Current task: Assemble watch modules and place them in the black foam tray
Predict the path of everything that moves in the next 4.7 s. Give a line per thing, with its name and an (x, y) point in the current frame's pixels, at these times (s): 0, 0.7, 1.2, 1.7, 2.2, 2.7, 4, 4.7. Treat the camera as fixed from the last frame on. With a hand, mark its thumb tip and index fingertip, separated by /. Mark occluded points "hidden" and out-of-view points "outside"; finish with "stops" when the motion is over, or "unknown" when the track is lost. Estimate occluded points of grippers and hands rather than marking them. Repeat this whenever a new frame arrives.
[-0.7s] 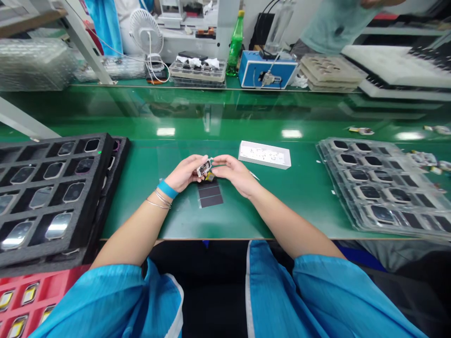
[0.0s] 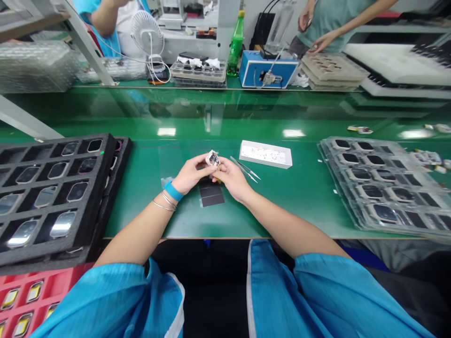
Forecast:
white watch module with yellow battery: (213, 160) (209, 162) (209, 164) (210, 162) (208, 165) (211, 165) (205, 160) (214, 169)
left hand: (219, 169)/(217, 156) (215, 175)/(211, 157) (217, 178)/(210, 157) (214, 170)/(208, 152) (209, 169)/(209, 153) (213, 174)/(212, 155) (207, 163)/(205, 150) (214, 171)/(215, 159)
right hand: (208, 171)/(210, 161) (212, 172)/(211, 171) (215, 171)/(211, 172) (226, 159)/(221, 161) (239, 150)/(237, 150) (218, 166)/(218, 166) (218, 166)/(218, 160) (223, 162)/(219, 161)

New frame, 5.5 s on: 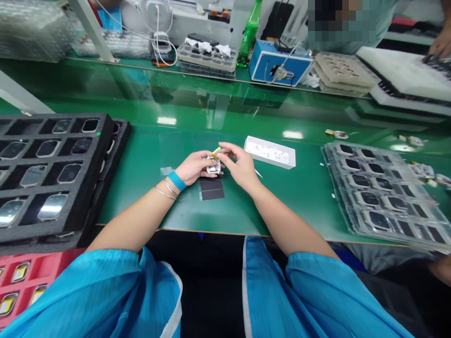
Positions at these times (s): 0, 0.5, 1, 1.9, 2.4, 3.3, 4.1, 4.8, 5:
white watch module with yellow battery: (214, 165) (200, 155) (201, 157) (208, 162) (210, 167) (209, 166) (210, 162) (213, 159) (213, 160)
left hand: (218, 162)/(217, 158) (205, 153)/(202, 150) (205, 155)/(202, 151) (213, 161)/(212, 156) (216, 165)/(215, 161) (215, 164)/(214, 159) (211, 162)/(218, 156) (220, 161)/(219, 154) (220, 162)/(220, 154)
right hand: (219, 154)/(216, 147) (210, 166)/(208, 168) (209, 166)/(209, 167) (215, 164)/(219, 165) (212, 170)/(220, 164) (214, 162)/(218, 154) (212, 163)/(208, 164) (210, 167)/(211, 152) (210, 167)/(213, 153)

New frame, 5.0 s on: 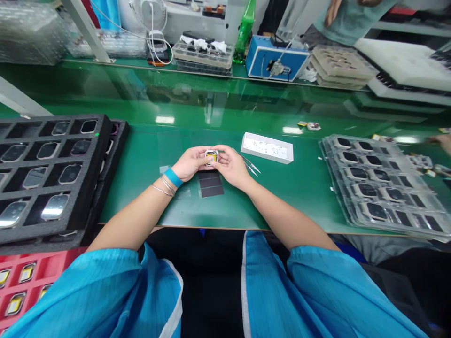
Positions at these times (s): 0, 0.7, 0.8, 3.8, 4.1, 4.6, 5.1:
white watch module with yellow battery: (211, 157) (203, 151) (203, 153) hidden hidden outside hidden
white watch module with yellow battery: (311, 126) (311, 126) (311, 126) hidden (302, 125) (217, 157) (216, 138)
left hand: (218, 158)/(218, 151) (206, 160)/(207, 140) (206, 161)/(207, 141) outside outside (220, 166)/(222, 140) (215, 163)/(215, 144)
right hand: (208, 164)/(211, 150) (220, 147)/(222, 143) (220, 148)/(221, 144) unknown

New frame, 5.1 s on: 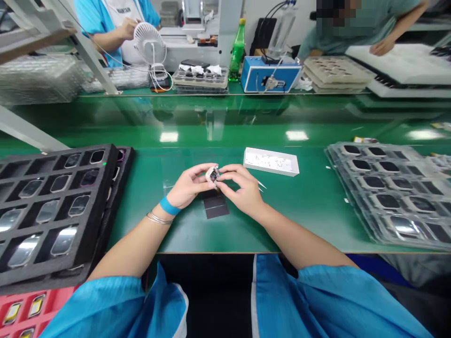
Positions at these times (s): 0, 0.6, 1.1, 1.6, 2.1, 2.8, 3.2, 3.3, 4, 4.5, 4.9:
white watch module with yellow battery: (213, 175) (213, 178) (212, 176) (211, 175) (210, 175) (216, 180) (218, 184) (217, 184) (218, 184) (214, 185) (189, 167)
left hand: (216, 186)/(216, 166) (219, 192)/(212, 171) (219, 189)/(212, 169) (212, 178)/(210, 163) (211, 180)/(209, 166) (216, 182)/(216, 170) (216, 186)/(220, 174) (217, 186)/(220, 174) (216, 184)/(220, 174) (219, 183)/(219, 178) (193, 166)/(194, 162)
right hand: (218, 181)/(218, 182) (219, 181)/(215, 183) (218, 181)/(214, 183) (260, 151)/(255, 152) (215, 186)/(210, 171) (224, 175)/(222, 165) (222, 176)/(218, 167) (223, 176)/(218, 167) (223, 175)/(217, 168) (219, 177)/(213, 168) (218, 171)/(214, 171)

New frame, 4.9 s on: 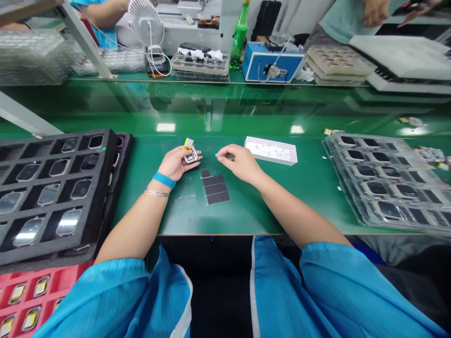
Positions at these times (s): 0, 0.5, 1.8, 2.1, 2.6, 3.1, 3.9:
white watch module with yellow battery: (190, 154) (196, 160) (203, 167) (205, 169) stops
left hand: (195, 153)/(195, 149) (199, 157)/(200, 153) (209, 163)/(208, 158) (210, 165)/(209, 161) (209, 166)/(210, 161) stops
right hand: (219, 158)/(216, 158) (208, 171)/(207, 172) (209, 167)/(215, 166) (209, 169)/(213, 168) (209, 170)/(211, 169) (210, 162)/(213, 158) (211, 163)/(210, 166)

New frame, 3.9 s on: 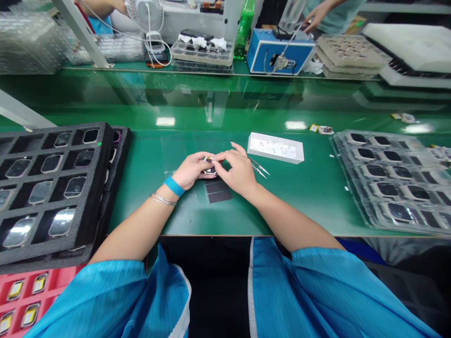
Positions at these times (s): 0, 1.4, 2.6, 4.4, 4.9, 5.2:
white watch module with yellow battery: (209, 167) (213, 160) (206, 157) hidden hidden outside
white watch module with yellow battery: (323, 130) (323, 130) (323, 130) (289, 118) (296, 122) (279, 132)
left hand: (214, 165)/(216, 157) (221, 161)/(220, 156) (211, 164)/(208, 144) unknown
right hand: (214, 160)/(213, 164) (209, 167)/(206, 150) (220, 155)/(217, 149) (273, 118)/(282, 127) (288, 123)/(298, 134) unknown

